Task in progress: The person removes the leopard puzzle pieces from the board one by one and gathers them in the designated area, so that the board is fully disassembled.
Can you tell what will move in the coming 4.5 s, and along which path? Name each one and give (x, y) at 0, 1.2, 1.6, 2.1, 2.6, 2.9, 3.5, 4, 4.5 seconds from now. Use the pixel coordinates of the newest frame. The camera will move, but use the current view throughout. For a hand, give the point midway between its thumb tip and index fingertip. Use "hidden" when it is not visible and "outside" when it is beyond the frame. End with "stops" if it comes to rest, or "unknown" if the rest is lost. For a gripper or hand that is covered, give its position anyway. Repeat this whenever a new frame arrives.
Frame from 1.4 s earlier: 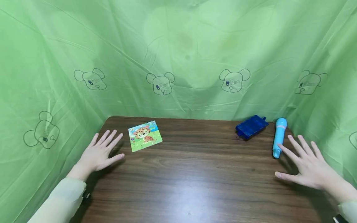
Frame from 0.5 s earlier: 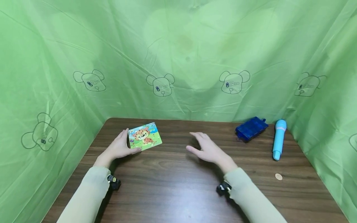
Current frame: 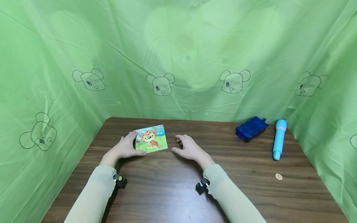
leopard puzzle board: (151, 139) (165, 149) stops
left hand: (140, 142) (153, 147) stops

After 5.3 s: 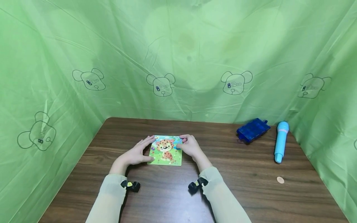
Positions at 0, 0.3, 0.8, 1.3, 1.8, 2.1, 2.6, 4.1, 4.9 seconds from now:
blue-green corner puzzle piece: hidden hidden (177, 140) (177, 140) (178, 141) (177, 140) (177, 140) (179, 139) (201, 142)
left hand: (153, 149) (154, 149) (155, 149) (160, 150) stops
right hand: (177, 143) (176, 144) (178, 143) (177, 144) (177, 142) (176, 141) (177, 141) (181, 138) (204, 141)

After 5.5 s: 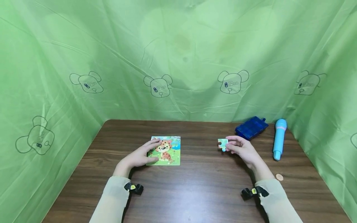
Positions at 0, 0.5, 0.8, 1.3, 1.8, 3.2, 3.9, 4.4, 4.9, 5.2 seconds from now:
blue-green corner puzzle piece: (223, 144) (238, 149) (240, 149) (241, 148) (238, 148) stops
right hand: (227, 142) (241, 146) (245, 148) (246, 148) (242, 149) (232, 143) (185, 144) (169, 143) stops

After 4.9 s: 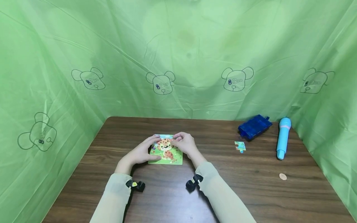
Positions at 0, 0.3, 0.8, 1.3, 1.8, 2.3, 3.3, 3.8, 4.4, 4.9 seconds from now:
orange spotted puzzle piece: (167, 139) (167, 139) (167, 139) (167, 139) (167, 139) (166, 139) (167, 140) (166, 140) (167, 140) (174, 136)
right hand: (170, 141) (170, 141) (169, 142) (170, 142) (169, 141) (170, 139) (170, 140) (170, 140) (172, 138) (178, 136)

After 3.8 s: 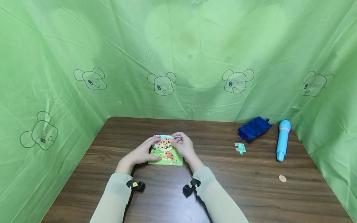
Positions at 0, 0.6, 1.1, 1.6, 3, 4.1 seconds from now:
orange spotted puzzle piece: (167, 140) (168, 140) (174, 136) (197, 141) (223, 145) (223, 145)
right hand: (170, 140) (172, 139) (178, 136) (201, 141) (228, 145) (227, 145)

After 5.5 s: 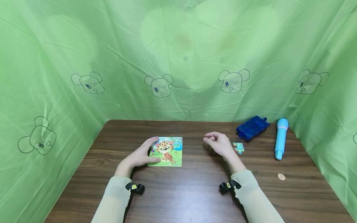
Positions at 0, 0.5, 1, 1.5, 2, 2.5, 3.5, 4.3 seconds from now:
right hand: (205, 138) (184, 143) (164, 141) (161, 144) (161, 146) (160, 146) stops

